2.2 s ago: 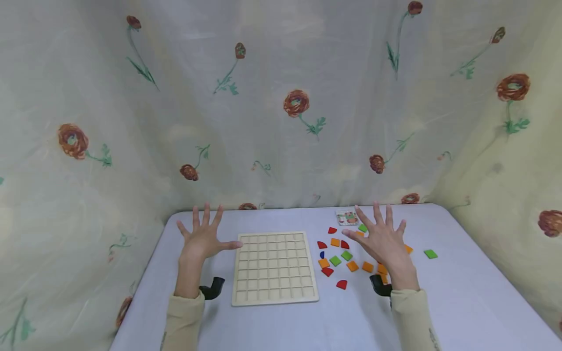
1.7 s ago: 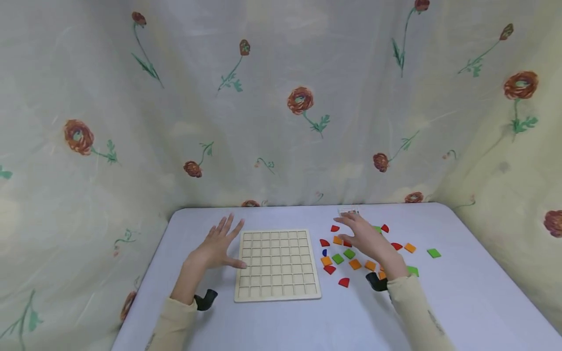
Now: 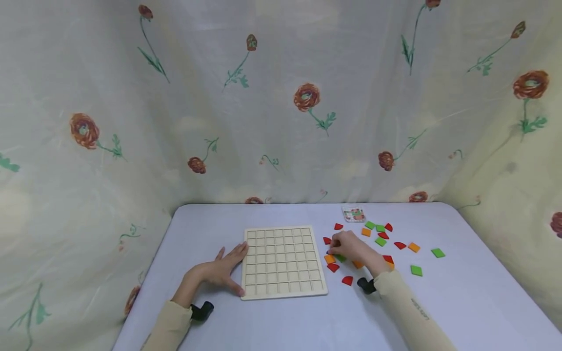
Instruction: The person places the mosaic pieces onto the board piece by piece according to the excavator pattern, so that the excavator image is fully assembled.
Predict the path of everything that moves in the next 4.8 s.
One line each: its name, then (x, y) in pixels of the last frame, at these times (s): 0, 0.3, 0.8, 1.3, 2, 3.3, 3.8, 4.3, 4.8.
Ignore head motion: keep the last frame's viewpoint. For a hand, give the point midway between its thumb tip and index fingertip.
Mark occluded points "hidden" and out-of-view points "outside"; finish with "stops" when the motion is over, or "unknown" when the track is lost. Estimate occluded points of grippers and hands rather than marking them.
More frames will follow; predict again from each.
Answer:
small blue mosaic piece: hidden hidden (334, 251) (334, 249) (318, 245) (310, 247) stops
orange square tile: (329, 258) (329, 258) (329, 258) (329, 258) (329, 258) (329, 258) (329, 258) (329, 259) (318, 252)
right hand: (332, 247) (335, 248) (337, 242) (334, 246) (320, 242) (319, 242) (333, 253) (331, 253) (321, 248)

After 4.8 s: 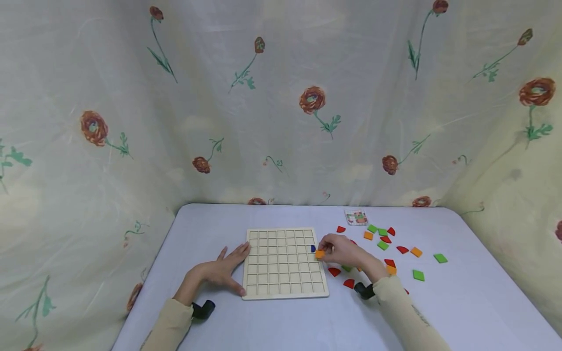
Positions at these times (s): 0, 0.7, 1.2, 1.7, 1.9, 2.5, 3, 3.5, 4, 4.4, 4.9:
green square tile: (347, 268) (347, 268) (347, 268) (347, 268) (347, 268) (348, 264) (343, 261) (321, 251) (302, 248) stops
right hand: (323, 250) (317, 252) (316, 252) (330, 250) (340, 252) (349, 260) (345, 257) (325, 247) (307, 244) (306, 244) (321, 239)

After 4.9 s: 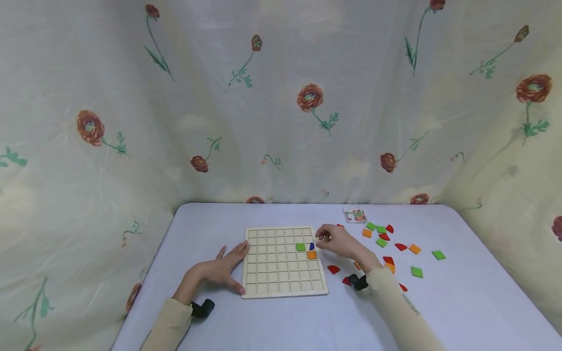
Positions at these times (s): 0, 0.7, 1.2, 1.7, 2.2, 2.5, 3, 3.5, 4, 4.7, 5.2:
green square tile: (381, 243) (382, 243) (380, 243) (347, 243) (306, 253) (301, 255) stops
green square tile: (417, 272) (417, 272) (417, 272) (417, 272) (417, 272) (417, 272) (417, 272) (417, 272) (417, 271) (416, 270) (371, 257)
right hand: (320, 237) (378, 239) (379, 240) (347, 240) (309, 249) (305, 251) (304, 251) (328, 251) (393, 259) (409, 264) (367, 252)

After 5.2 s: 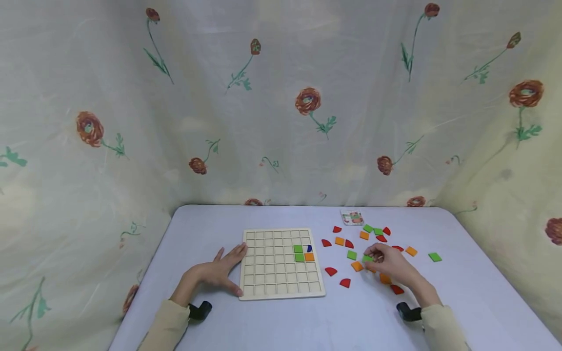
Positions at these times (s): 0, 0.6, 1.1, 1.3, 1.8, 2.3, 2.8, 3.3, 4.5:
green square tile: (368, 258) (292, 257) stops
green square tile: (435, 256) (435, 256) (435, 256) (435, 256) (435, 256) (435, 256) (434, 256) hidden (279, 257)
right hand: (364, 254) (295, 253) (291, 252) (293, 253) (295, 251) (367, 240) (428, 249) unknown

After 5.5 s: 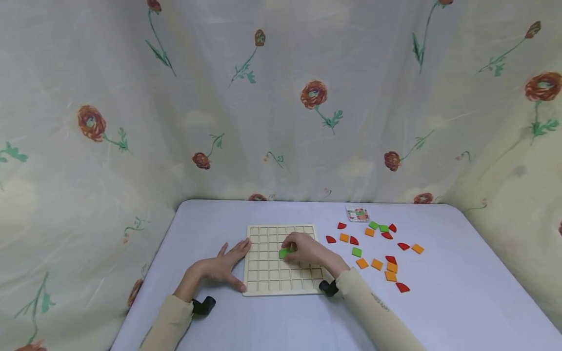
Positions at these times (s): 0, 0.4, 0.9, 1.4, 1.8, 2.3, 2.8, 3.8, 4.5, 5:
green square tile: (357, 252) (357, 251) (357, 249) (324, 243) (289, 244) (283, 246) stops
red quarter-circle tile: (330, 239) (330, 239) (330, 239) (330, 239) (330, 239) (330, 239) (330, 239) (330, 238) (318, 236) (294, 246)
right hand: (290, 249) (336, 243) (356, 246) (326, 240) (292, 241) (286, 241) (289, 239) (331, 236) (321, 234) (298, 242)

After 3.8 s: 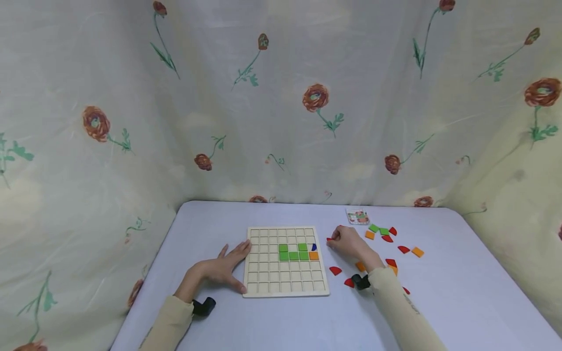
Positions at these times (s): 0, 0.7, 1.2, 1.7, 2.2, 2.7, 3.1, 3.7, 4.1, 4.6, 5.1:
red quarter-circle tile: (330, 240) (319, 238) (294, 247) (293, 248) (293, 248) (293, 248) (293, 248) (293, 248) (293, 248) (293, 248) hidden
red quarter-circle tile: (354, 243) (354, 243) (354, 243) (354, 243) (354, 243) (353, 242) (353, 241) (355, 245) (354, 246) (313, 256) (284, 265)
right hand: (332, 238) (321, 236) (298, 243) (297, 243) (297, 243) (318, 233) (351, 237) (356, 241) (355, 242) (317, 250) (291, 260)

